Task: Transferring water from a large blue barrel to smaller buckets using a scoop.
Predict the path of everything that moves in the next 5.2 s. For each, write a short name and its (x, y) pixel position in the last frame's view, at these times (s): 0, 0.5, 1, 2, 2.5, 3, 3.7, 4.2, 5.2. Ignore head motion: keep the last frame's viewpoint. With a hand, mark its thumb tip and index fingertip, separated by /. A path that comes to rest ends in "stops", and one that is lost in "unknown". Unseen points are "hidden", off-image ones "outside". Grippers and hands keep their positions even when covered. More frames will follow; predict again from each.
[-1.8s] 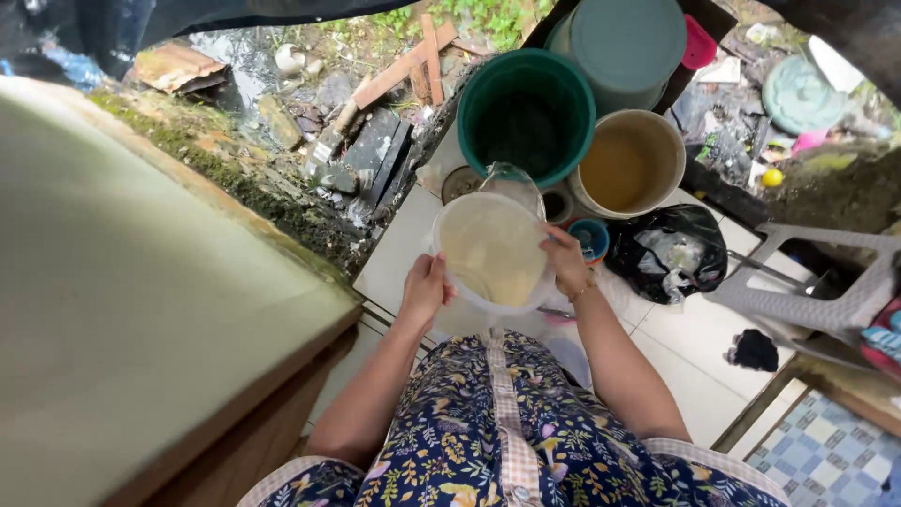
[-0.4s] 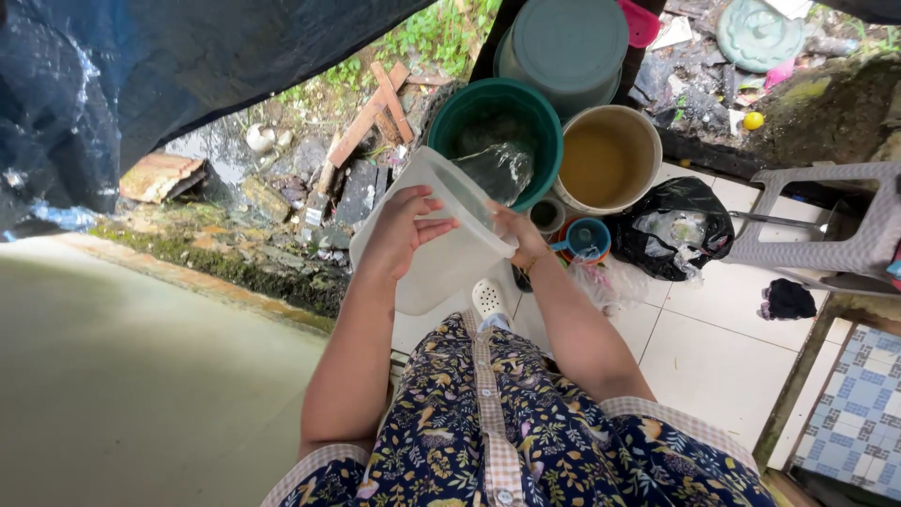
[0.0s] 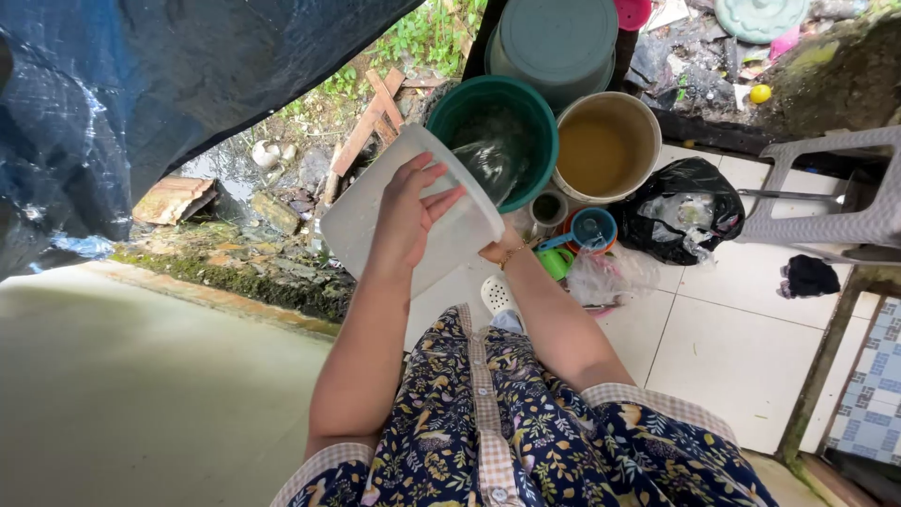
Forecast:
translucent plastic bucket: (411, 218) (451, 212) (700, 311) outside outside outside outside outside outside
left hand: (425, 175)/(432, 155) (488, 197)/(497, 164) (745, 291)/(750, 282) outside outside outside outside outside outside
right hand: (481, 205)/(465, 201) (511, 213)/(495, 211) (747, 356)/(750, 335) outside outside outside outside outside outside

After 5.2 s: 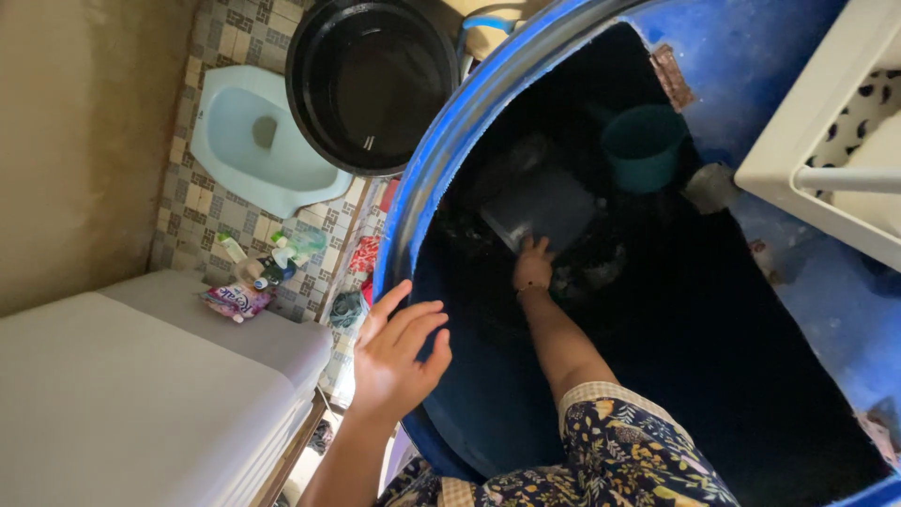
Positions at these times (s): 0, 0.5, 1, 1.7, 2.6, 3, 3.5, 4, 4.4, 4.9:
translucent plastic bucket: (541, 208) (509, 220) (490, 244) (590, 311) outside outside outside outside outside outside
left hand: (441, 327)/(441, 318) (445, 329)/(442, 323) (450, 343)/(446, 342) (423, 364)/(414, 343) outside outside outside outside outside outside
right hand: (527, 258)/(530, 237) (513, 260)/(513, 241) (531, 248)/(529, 244) (686, 364)/(694, 347) outside outside outside outside outside outside

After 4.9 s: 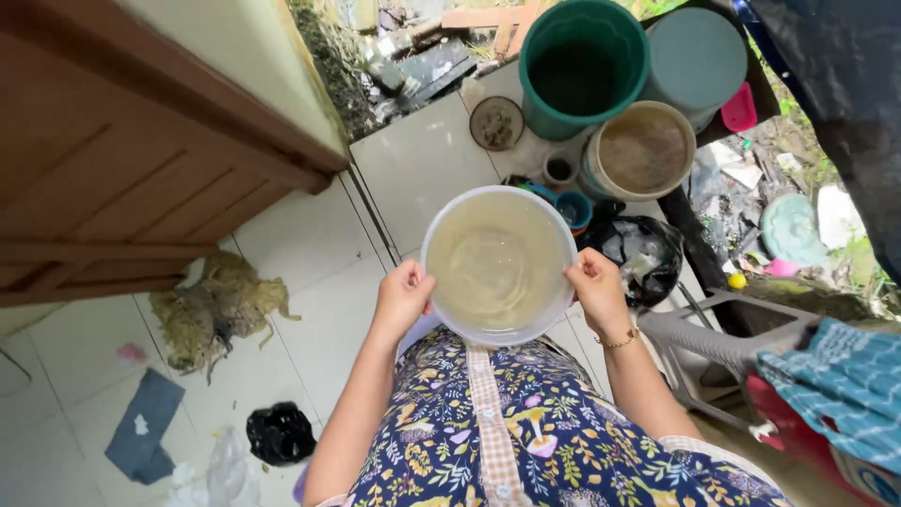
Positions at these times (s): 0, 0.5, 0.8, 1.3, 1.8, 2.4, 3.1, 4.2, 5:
translucent plastic bucket: (497, 266) (455, 134) (465, 82) (475, 23) outside outside outside (568, 232) outside
left hand: (434, 278)/(425, 285) (402, 118)/(390, 122) (430, 50)/(416, 54) outside outside outside outside (610, 131)/(607, 155) outside
right hand: (565, 268)/(573, 275) (516, 151)/(524, 147) (520, 105)/(526, 95) (522, 60)/(523, 56) (521, 30)/(526, 26) (533, 13)/(541, 10) (517, 10)/outside (519, 258)/(541, 276) outside

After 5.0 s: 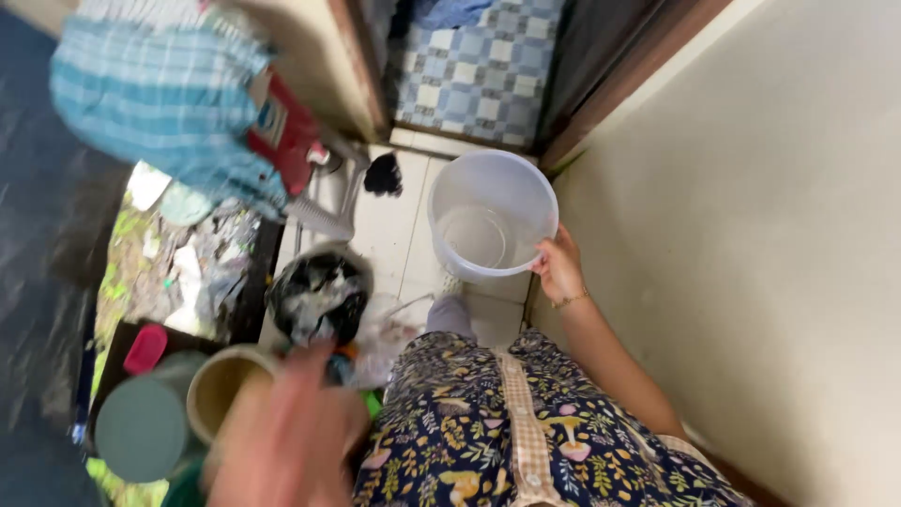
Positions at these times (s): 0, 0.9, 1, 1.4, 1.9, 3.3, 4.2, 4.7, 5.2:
translucent plastic bucket: (491, 217) outside outside outside outside outside outside outside outside
right hand: (537, 246)/(545, 221) outside outside outside outside outside outside outside outside

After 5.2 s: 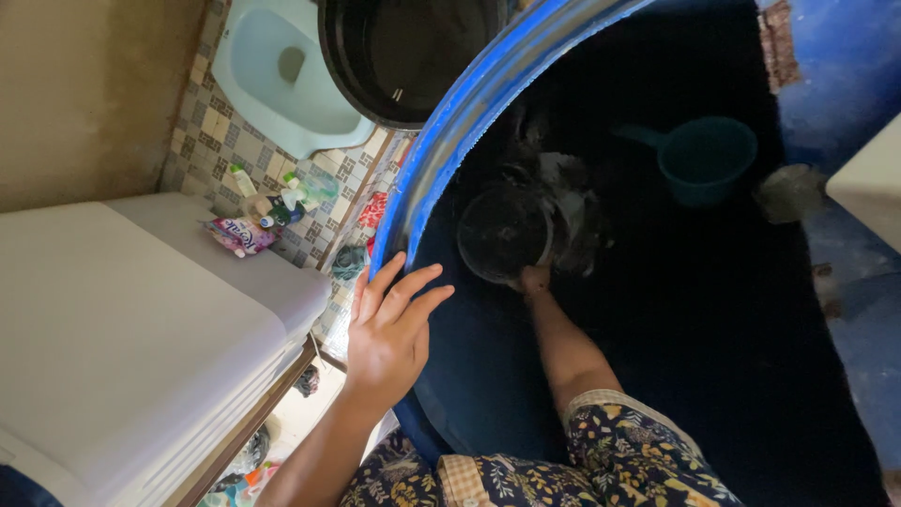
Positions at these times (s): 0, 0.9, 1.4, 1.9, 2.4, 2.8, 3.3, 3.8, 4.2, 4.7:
translucent plastic bucket: (505, 235) (618, 314) outside outside outside outside outside outside outside outside
left hand: (421, 307)/(445, 289) (431, 364)/(414, 333) outside outside outside outside outside outside outside outside
right hand: (520, 253)/(545, 239) (684, 396)/(692, 344) outside/(771, 482) outside outside outside outside outside outside outside

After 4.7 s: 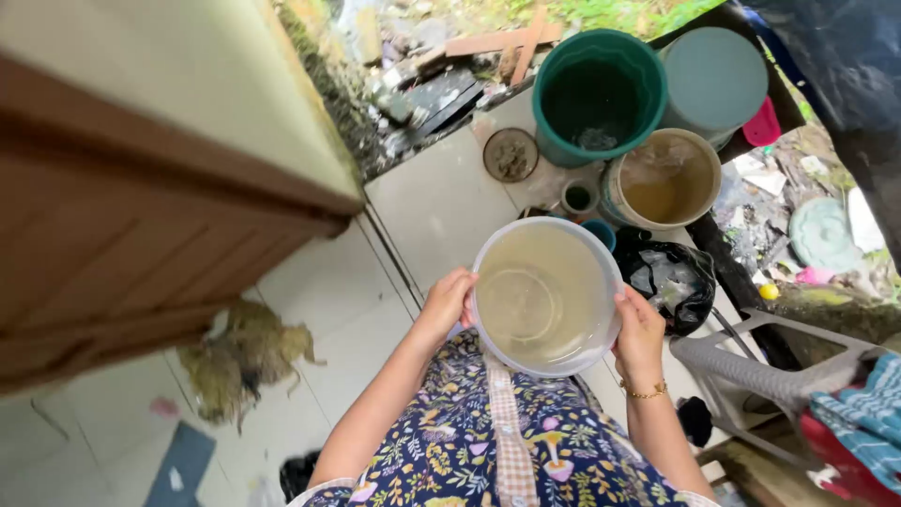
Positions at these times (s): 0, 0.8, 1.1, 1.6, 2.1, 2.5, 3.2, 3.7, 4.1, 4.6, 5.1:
translucent plastic bucket: (543, 297) (525, 118) (517, 88) (522, 52) (526, 36) (530, 21) (534, 3) outside outside outside outside
left hand: (473, 275)/(474, 293) (490, 71)/(484, 82) (494, 33)/(488, 43) outside/(496, 4) outside outside outside outside outside outside outside
right hand: (621, 298)/(615, 283) (586, 138)/(578, 139) (578, 115)/(572, 115) (577, 86)/(569, 86) (578, 76)/(570, 76) (581, 64)/(571, 63) (577, 57)/(564, 57) (579, 51)/(567, 51) (576, 47)/(567, 45) (570, 33)/(563, 23) (566, 27)/(560, 17)

